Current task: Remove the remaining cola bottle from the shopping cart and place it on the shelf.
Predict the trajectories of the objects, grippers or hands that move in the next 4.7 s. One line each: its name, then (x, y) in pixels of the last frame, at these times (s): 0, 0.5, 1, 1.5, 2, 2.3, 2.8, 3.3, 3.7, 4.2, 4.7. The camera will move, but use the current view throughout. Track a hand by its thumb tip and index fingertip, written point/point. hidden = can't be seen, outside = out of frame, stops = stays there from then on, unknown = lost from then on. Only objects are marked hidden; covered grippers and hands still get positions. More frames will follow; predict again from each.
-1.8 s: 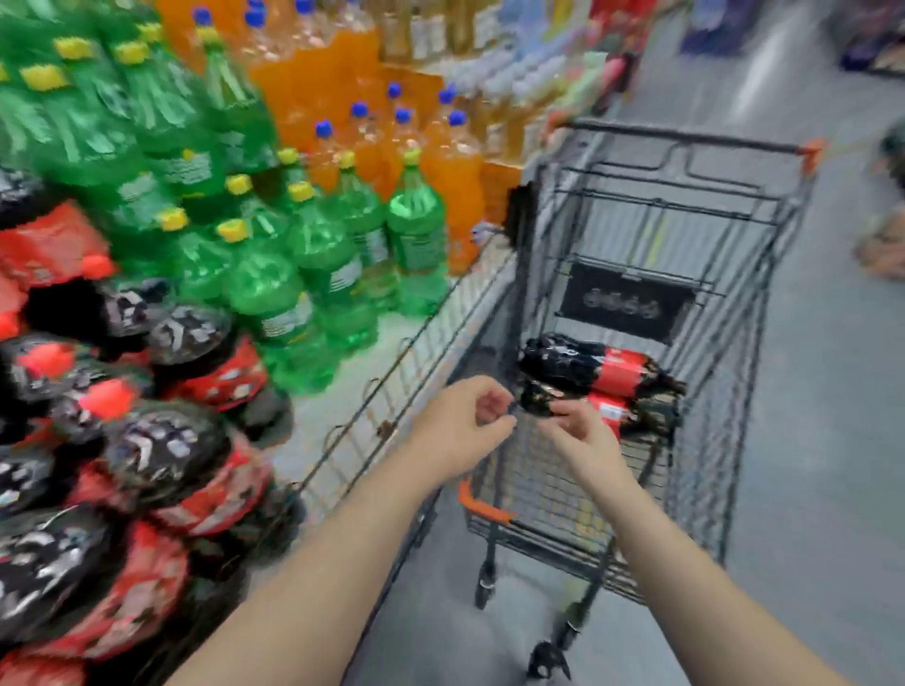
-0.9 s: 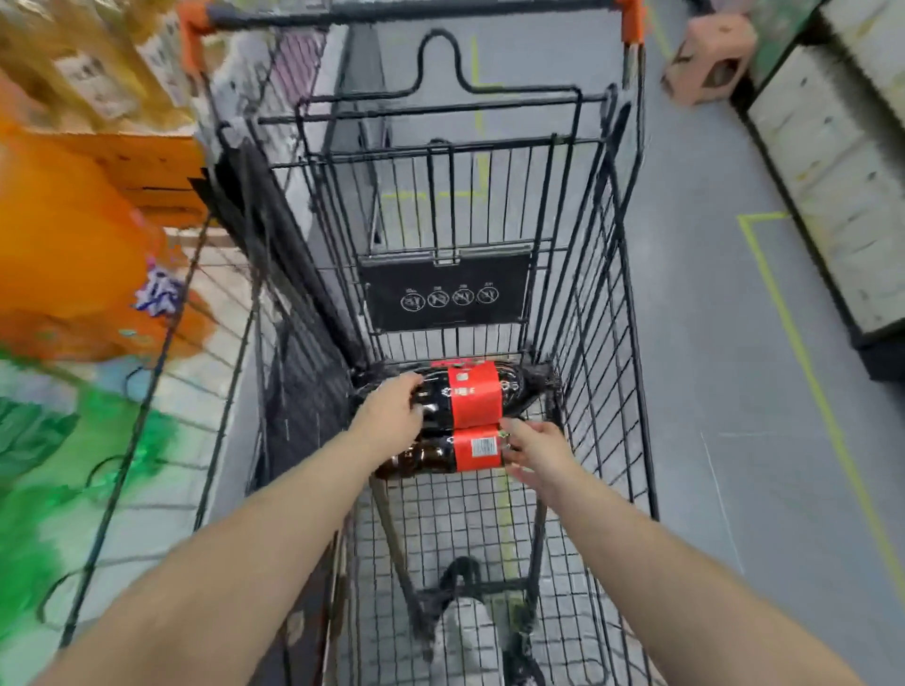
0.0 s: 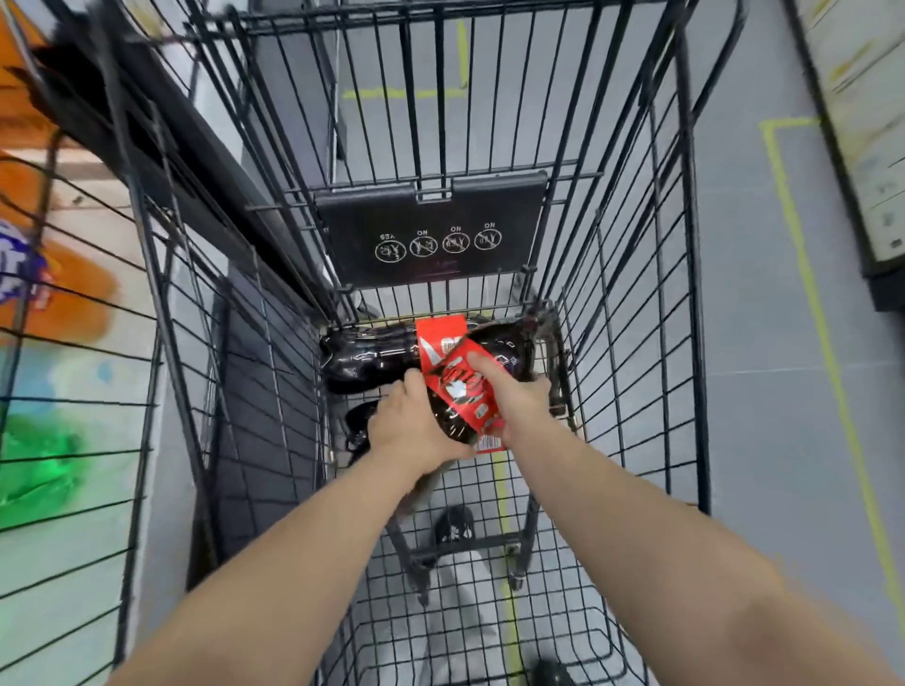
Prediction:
large cola bottle with black cap: (455, 393) (497, 546) outside hidden hidden hidden outside outside outside outside outside
left hand: (480, 450)/(425, 387) (547, 601)/(426, 519) outside unknown
right hand: (462, 351)/(515, 370) (464, 604)/(536, 471) unknown

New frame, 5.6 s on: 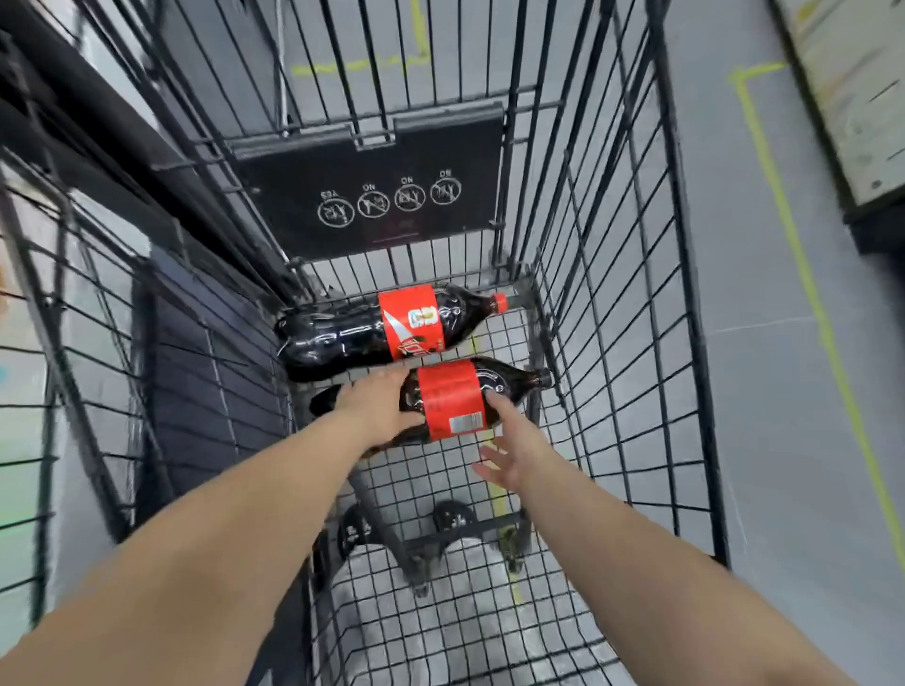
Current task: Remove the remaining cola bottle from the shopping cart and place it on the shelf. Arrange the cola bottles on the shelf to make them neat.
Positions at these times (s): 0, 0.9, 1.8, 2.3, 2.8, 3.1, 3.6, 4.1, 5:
large cola bottle with black cap: (438, 400) (440, 474) hidden hidden hidden hidden hidden hidden hidden
left hand: (423, 419)/(411, 364) (473, 541)/(402, 452) unknown
right hand: (481, 390)/(489, 417) (430, 460)/(484, 405) unknown

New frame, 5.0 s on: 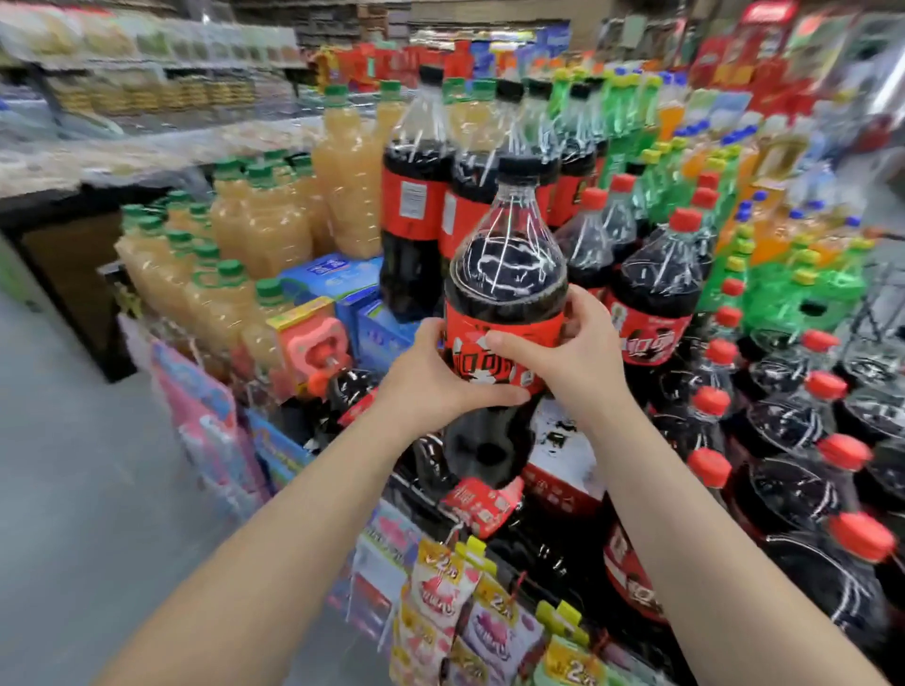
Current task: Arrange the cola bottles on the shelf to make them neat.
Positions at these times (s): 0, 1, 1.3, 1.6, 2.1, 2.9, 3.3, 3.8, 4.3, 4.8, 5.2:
large cola bottle with black cap: (502, 337) (534, 342) (533, 337) (528, 326) (528, 326) hidden hidden hidden hidden hidden hidden
left hand: (525, 394)/(464, 334) (509, 432)/(498, 394) (501, 420)/(494, 381) (502, 407)/(500, 391) (671, 646)/(679, 623) outside outside outside outside outside outside
right hand: (482, 335)/(519, 291) (501, 383)/(535, 381) (504, 374)/(537, 370) (518, 388)/(552, 384) (666, 680)/outside unknown

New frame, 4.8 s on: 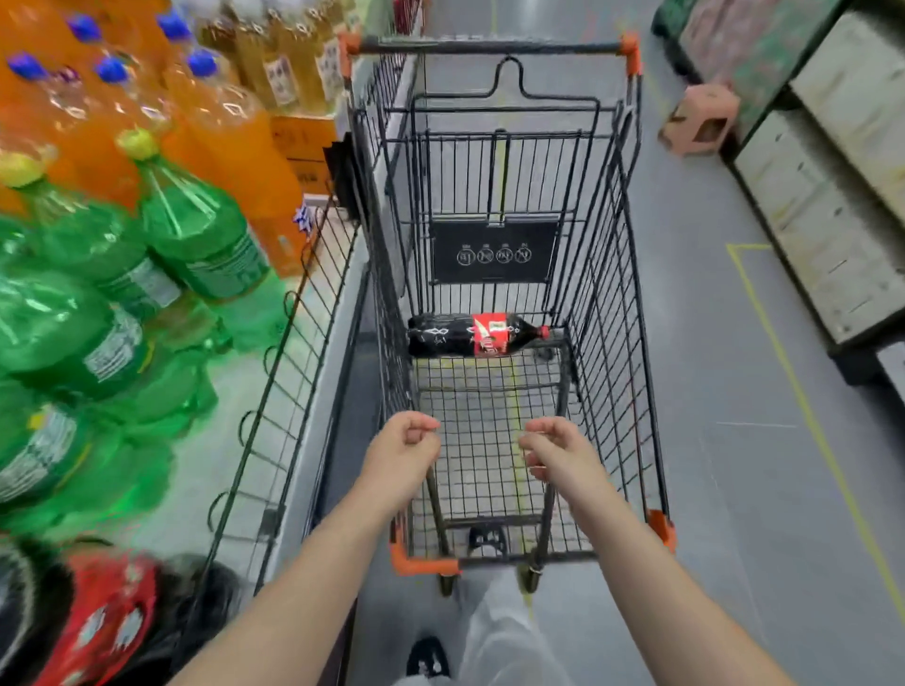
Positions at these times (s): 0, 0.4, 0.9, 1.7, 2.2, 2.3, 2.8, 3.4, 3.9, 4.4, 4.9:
large cola bottle with red cap: (478, 335) (478, 335) (480, 329) (486, 367) (490, 318) (492, 312) (392, 422) outside hidden hidden hidden
left hand: (434, 434)/(439, 422) (464, 342)/(460, 331) (467, 340)/(462, 304) (489, 385)/(471, 350) (520, 363)/(466, 338) (521, 363)/(456, 331) (440, 496)/(338, 411) outside outside unknown
right hand: (520, 436)/(523, 429) (523, 346)/(524, 344) (510, 344)/(513, 351) (503, 336)/(511, 367) (476, 317)/(507, 272) (478, 314)/(514, 263) (383, 418)/(386, 298) outside unknown

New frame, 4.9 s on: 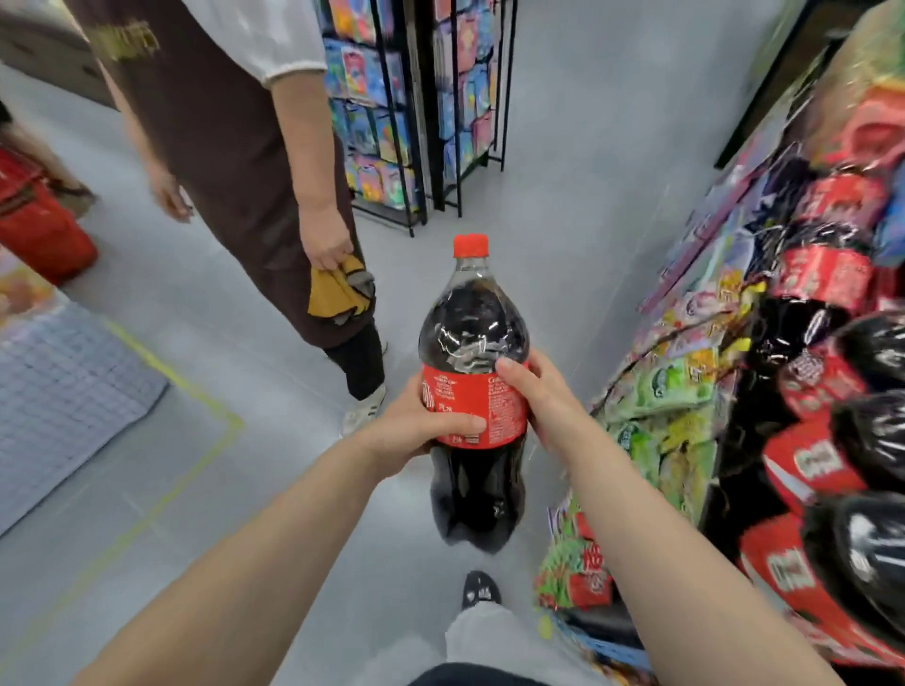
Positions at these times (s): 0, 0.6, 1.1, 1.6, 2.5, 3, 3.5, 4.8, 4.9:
large cola bottle with red cap: (475, 399) (544, 220) (775, 150) outside outside outside outside stops
large cola bottle with red cap: (820, 283) (820, 283) (820, 283) (820, 283) (820, 283) (820, 283) (820, 283) (850, 265) (856, 270)
left hand: (483, 432)/(481, 381) (551, 250)/(558, 230) (745, 218)/(761, 171) outside outside outside outside outside/(903, 186) outside
right hand: (486, 367)/(482, 349) (570, 182)/(604, 190) (740, 124)/(865, 122) outside outside outside outside (834, 208)/outside (847, 210)/outside

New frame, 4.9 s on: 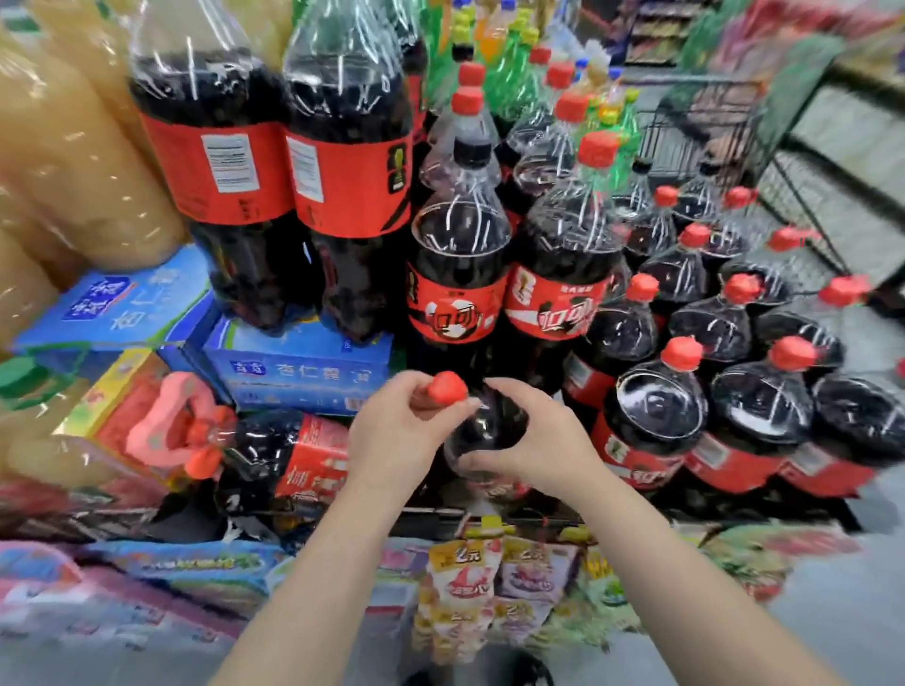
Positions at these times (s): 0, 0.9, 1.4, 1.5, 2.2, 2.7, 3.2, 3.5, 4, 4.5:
large cola bottle with red cap: (488, 441) (548, 440) (565, 424) stops
large cola bottle with red cap: (304, 461) (304, 461) (304, 461) (304, 461) (287, 449) (288, 454) (370, 441) (437, 441) (458, 436) (462, 429)
left hand: (475, 396)/(447, 398) (567, 470)/(510, 390) (480, 442)/(461, 413) (409, 438)/(400, 417) (226, 458)/(236, 453) (227, 452)/(234, 450) (332, 411)/(307, 413) (438, 400)/(414, 382) (466, 468)/(425, 388) (505, 471)/(434, 417)
right hand: (464, 461)/(484, 377) (563, 382)/(581, 328) (492, 384)/(492, 354) (438, 405)/(436, 374) (229, 496)/(268, 403) (277, 499)/(275, 409) (360, 485)/(364, 385) (440, 465)/(461, 367) (458, 377)/(475, 328) (448, 382)/(476, 348)

